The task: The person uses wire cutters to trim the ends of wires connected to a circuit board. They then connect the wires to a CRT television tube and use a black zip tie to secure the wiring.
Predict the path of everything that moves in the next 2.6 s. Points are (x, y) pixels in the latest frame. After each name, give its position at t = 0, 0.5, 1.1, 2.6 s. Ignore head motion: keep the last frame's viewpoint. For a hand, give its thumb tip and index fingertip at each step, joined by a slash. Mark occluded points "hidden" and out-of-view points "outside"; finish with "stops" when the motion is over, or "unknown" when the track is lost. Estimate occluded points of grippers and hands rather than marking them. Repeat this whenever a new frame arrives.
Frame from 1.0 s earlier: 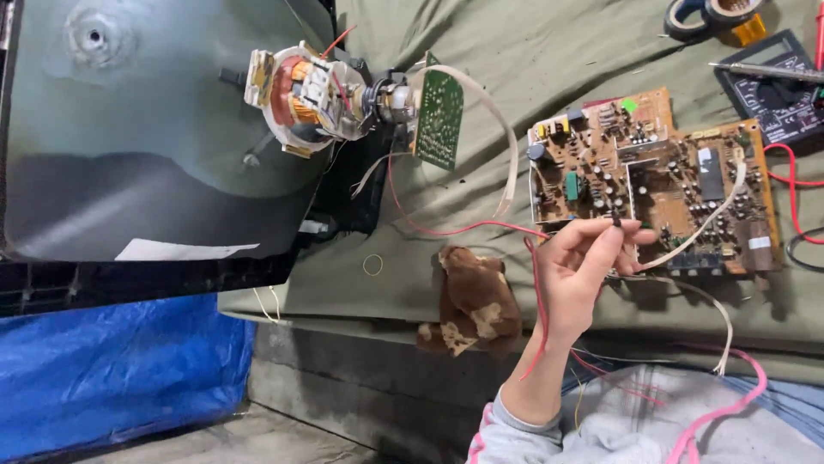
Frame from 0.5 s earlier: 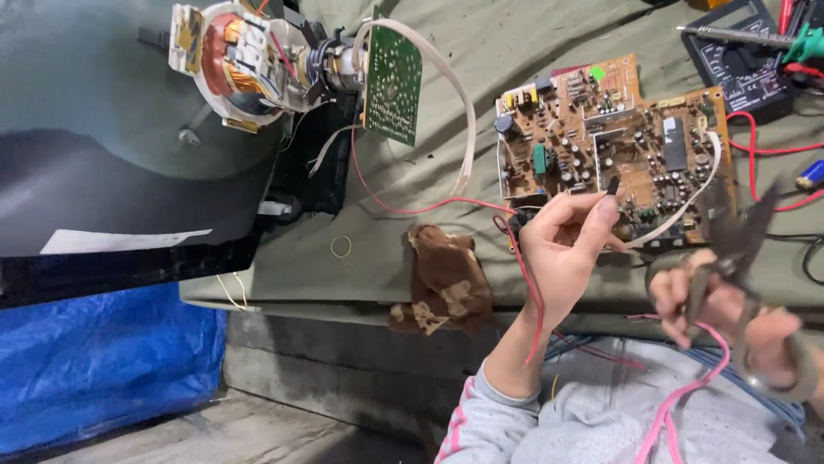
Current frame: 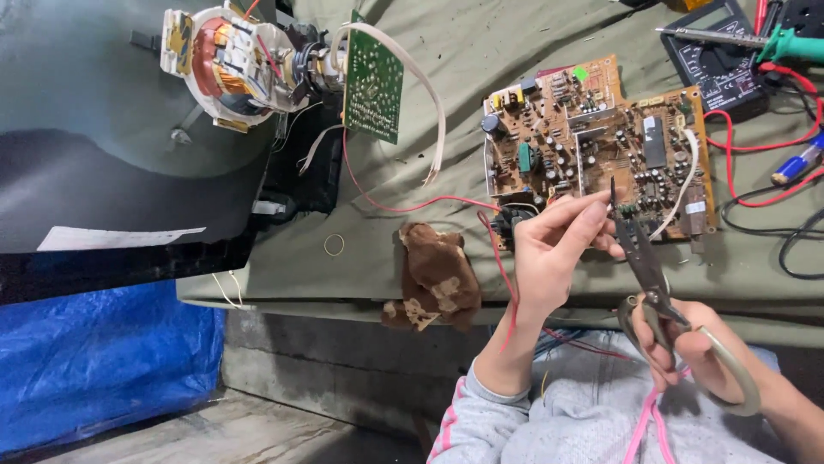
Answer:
large metal scissors: (659, 303) (672, 297) (648, 290) (661, 283)
small black heat-shrink tube piece: (613, 193) (580, 186) (592, 190) (623, 190)
left hand: (600, 213)/(611, 196) (575, 217)/(580, 188) (583, 215)/(589, 197) (618, 223)/(620, 205)
right hand: (702, 343)/(652, 349) (719, 336)/(661, 350) (692, 318)/(644, 344) (702, 304)/(644, 338)

